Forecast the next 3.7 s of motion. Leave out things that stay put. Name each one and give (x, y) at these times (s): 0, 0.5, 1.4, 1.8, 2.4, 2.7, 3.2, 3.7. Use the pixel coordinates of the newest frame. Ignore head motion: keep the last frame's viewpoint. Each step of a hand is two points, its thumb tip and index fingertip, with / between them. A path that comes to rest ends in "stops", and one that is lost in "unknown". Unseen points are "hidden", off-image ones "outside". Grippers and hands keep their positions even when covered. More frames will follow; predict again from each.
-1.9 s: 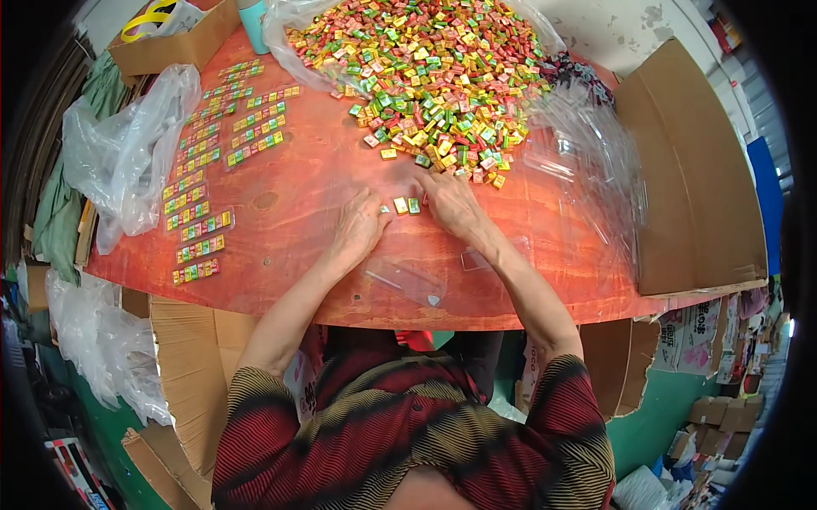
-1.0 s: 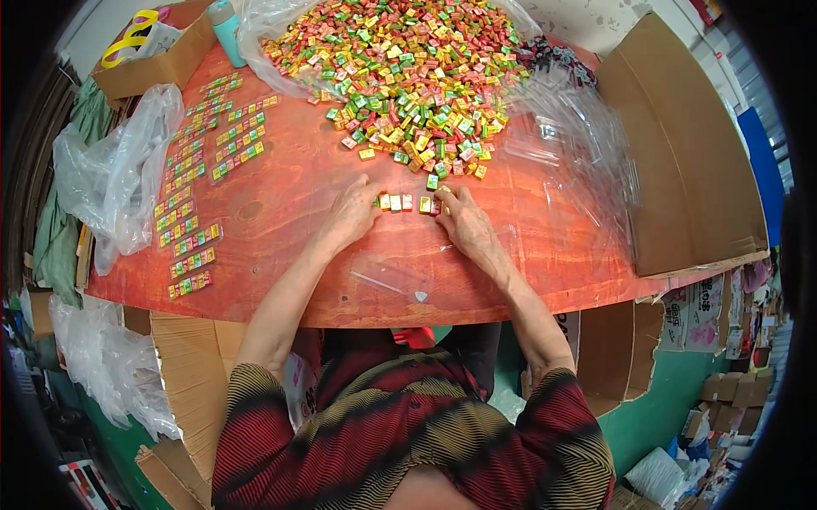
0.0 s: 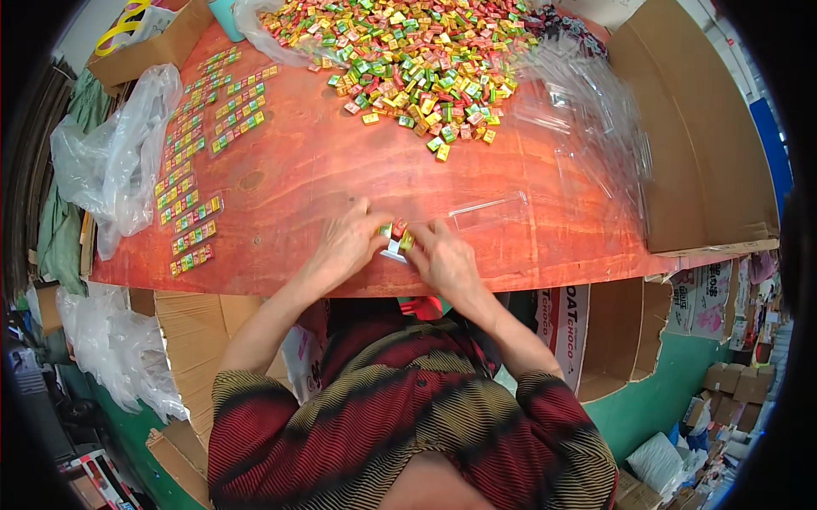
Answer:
clear plastic tray: (393, 249) (395, 246) (392, 244) (371, 237) (284, 204) stops
clear plastic tray: (489, 213) (489, 213) (490, 210) (479, 215) (398, 218) (405, 220) (404, 219) (399, 234)
row of colorful wrapped candies: (398, 235) (396, 245) (392, 244) (370, 237) (283, 204) stops
left hand: (389, 239)/(392, 217) (384, 255)/(389, 225) (375, 243)/(371, 213) (404, 270)/(403, 228) (361, 167)/(356, 135) (396, 137)/(400, 106) (387, 197)/(390, 189) (383, 225)/(385, 217)
right hand: (414, 248)/(415, 227) (420, 261)/(420, 233) (434, 231)/(435, 221) (486, 222)/(490, 204) (432, 206)/(437, 192) (433, 143)/(427, 126) (421, 252)/(423, 241) (419, 257)/(425, 251)

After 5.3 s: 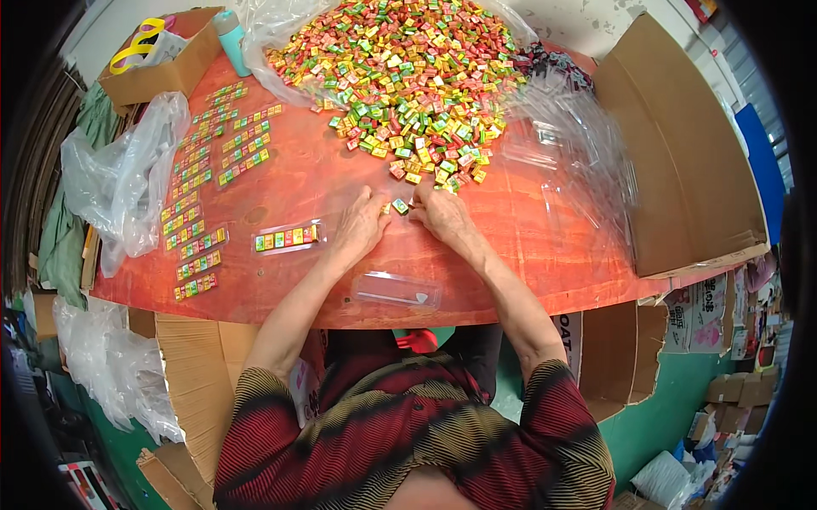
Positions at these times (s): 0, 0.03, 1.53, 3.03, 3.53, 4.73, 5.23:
row of colorful wrapped candies: (397, 207) (398, 207) (417, 213) (389, 221) (370, 221) (409, 229) (402, 267)
left hand: (392, 221)/(387, 202) (394, 220)/(389, 201) (411, 223)/(412, 206) (392, 226)/(390, 210) (373, 232)/(369, 217) (395, 238)/(403, 219) (394, 277)/(391, 259)
right hand: (421, 212)/(420, 197) (420, 210)/(420, 196) (439, 222)/(439, 215) (349, 156)/(356, 148) (388, 218)/(389, 204) (433, 242)/(426, 222) (421, 277)/(420, 261)

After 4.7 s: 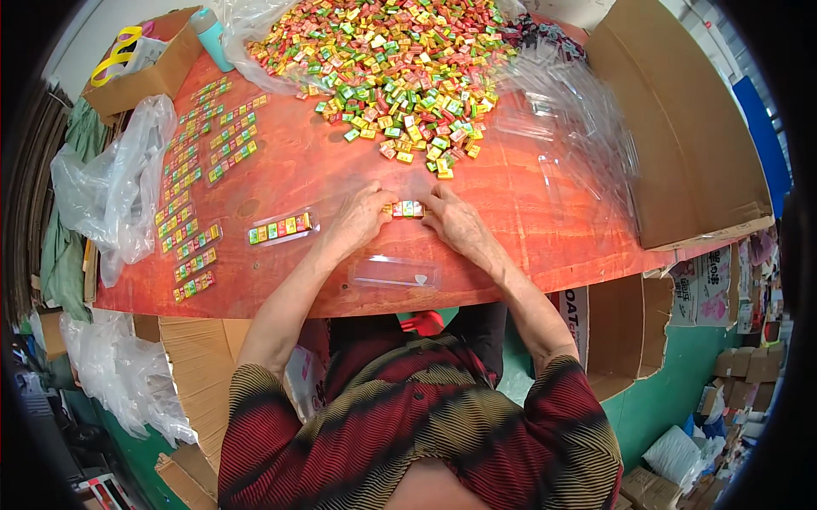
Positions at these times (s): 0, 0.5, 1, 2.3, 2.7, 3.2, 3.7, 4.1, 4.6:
clear plastic tray: (281, 228) (281, 228) (281, 228) (273, 217) (279, 210) stops
clear plastic tray: (394, 273) (394, 273) (390, 271) (297, 240) (302, 236) (305, 233) (304, 239) stops
row of colorful wrapped candies: (281, 228) (281, 228) (281, 228) (273, 217) (278, 210) stops
row of colorful wrapped candies: (403, 209) (399, 249) (392, 271) (297, 240) (303, 235) (305, 233) (304, 239) stops
left hand: (390, 220)/(396, 200) (391, 259)/(387, 241) (388, 301)/(377, 268) (317, 242)/(299, 204) (322, 236)/(303, 199) (325, 235)/(305, 198) stops
right hand: (429, 221)/(421, 201) (419, 258)/(417, 241) (416, 314)/(422, 275) (440, 249)/(434, 234) (438, 251)/(433, 236) (437, 251)/(434, 236) (314, 206)/(311, 195) (312, 199)/(312, 192) (318, 196)/(318, 188)

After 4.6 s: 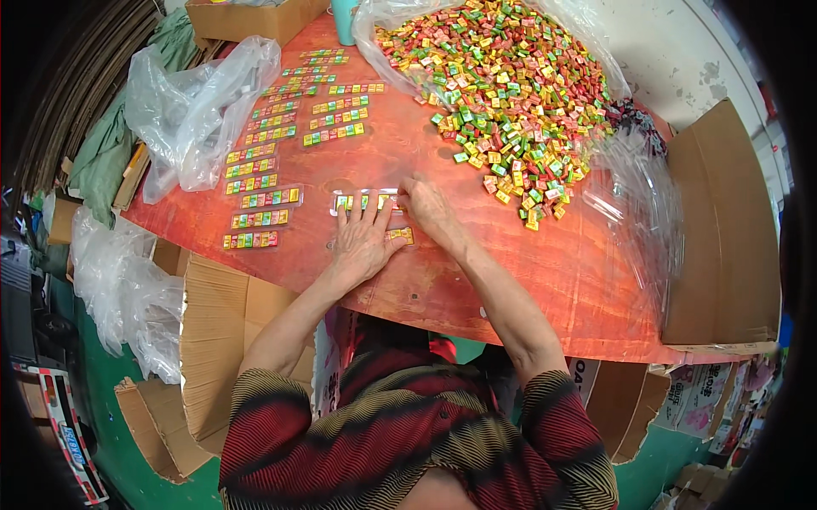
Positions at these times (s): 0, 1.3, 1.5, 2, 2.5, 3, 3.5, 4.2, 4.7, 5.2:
clear plastic tray: (368, 201) (329, 155) stops
clear plastic tray: (379, 237) (336, 182) (344, 182) stops
clear plastic tray: hidden hidden hidden (576, 255) (485, 247) (477, 248) (453, 249) (468, 260) stops
clear plastic tray: hidden hidden hidden (606, 290) (536, 280) (521, 282) (501, 305) stops
row of colorful wrapped candies: (368, 201) (329, 155) stops
row of colorful wrapped candies: (382, 237) (336, 182) (344, 182) stops
row of colorful wrapped candies: hidden hidden hidden hidden hidden hidden hidden (481, 200) (477, 211) (476, 219)
left hand: (406, 241)/(390, 199) (394, 180)/(394, 150) (531, 255)/(536, 233) (557, 293)/(561, 280) (479, 294)/(475, 283) (430, 266)/(434, 259) (406, 266)/(420, 249) (476, 204)/(482, 185) (469, 213)/(478, 195) (468, 227)/(473, 212)
right hand: (405, 199)/(407, 192) (665, 473)/(722, 431) (621, 320)/(648, 301) (576, 322)/(588, 307) (536, 308)/(538, 299) (518, 304)/(526, 301) (506, 320)/(511, 308) (505, 228)/(496, 214) (526, 232)/(524, 216) (482, 232)/(484, 207)

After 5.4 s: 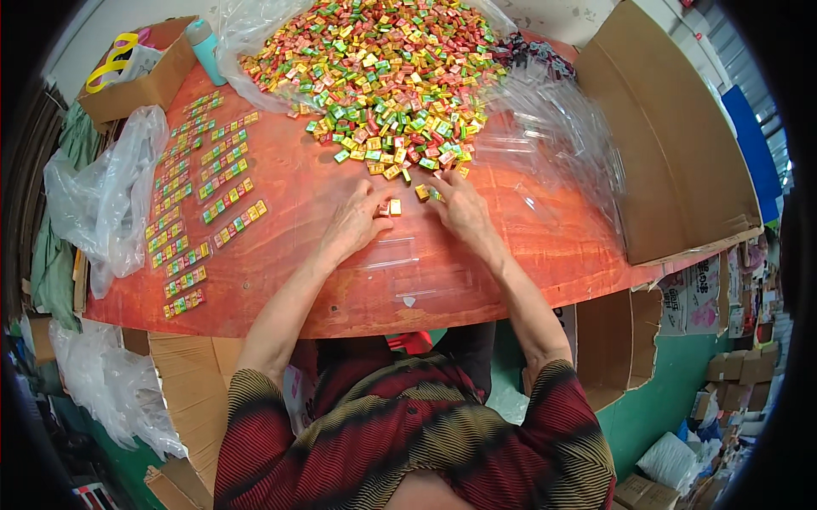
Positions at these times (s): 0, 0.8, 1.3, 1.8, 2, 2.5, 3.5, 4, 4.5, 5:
row of colorful wrapped candies: (391, 208) (399, 207) (402, 209) (396, 209) (398, 210) (378, 214) (362, 216) (349, 216) (336, 219) (345, 222)
left hand: (392, 224)/(394, 197) (394, 221)/(396, 194) (400, 222)/(400, 198) (393, 221)/(390, 204) (392, 222)/(390, 205) (377, 225)/(375, 208) (358, 225)/(354, 211) (347, 228)/(342, 215) (336, 231)/(332, 217) (342, 237)/(337, 209)
right hand: (432, 202)/(431, 180) (420, 216)/(419, 192) (414, 221)/(413, 200) (407, 207)/(414, 196) (398, 145)/(407, 142) (397, 196)/(404, 195) (374, 190)/(371, 182) (370, 211)/(364, 195) (352, 219)/(355, 207) (362, 219)/(360, 202)

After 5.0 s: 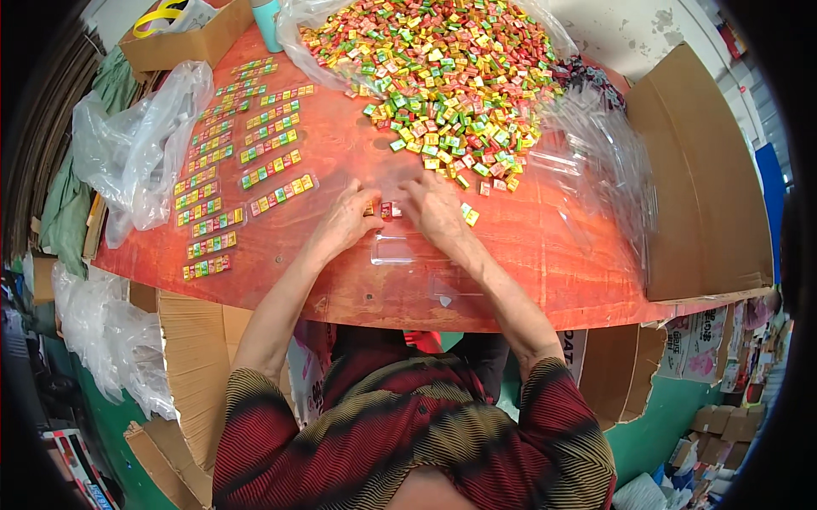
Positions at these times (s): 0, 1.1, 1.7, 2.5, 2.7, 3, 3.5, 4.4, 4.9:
clear plastic tray: (415, 250) (415, 250) (415, 250) (415, 250) (411, 248) (402, 243) (301, 231) (280, 226) (280, 226)
row of colorful wrapped candies: (388, 210) (428, 208) (426, 208) (414, 244) (415, 248) (403, 245) (302, 231) (280, 226) (280, 226)
left hand: (382, 226)/(381, 196) (412, 223)/(417, 195) (396, 223)/(400, 192) (400, 249)/(401, 231) (398, 259)/(396, 239) (391, 267)/(387, 233) (322, 244)/(317, 216) (418, 195)/(424, 174) (418, 205)/(423, 183)
right hand: (405, 211)/(406, 193) (452, 228)/(451, 198) (484, 219)/(479, 190) (436, 255)/(430, 235) (445, 263)/(434, 242) (435, 261)/(423, 241) (444, 208)/(444, 184) (461, 184)/(458, 175) (451, 195)/(452, 185)

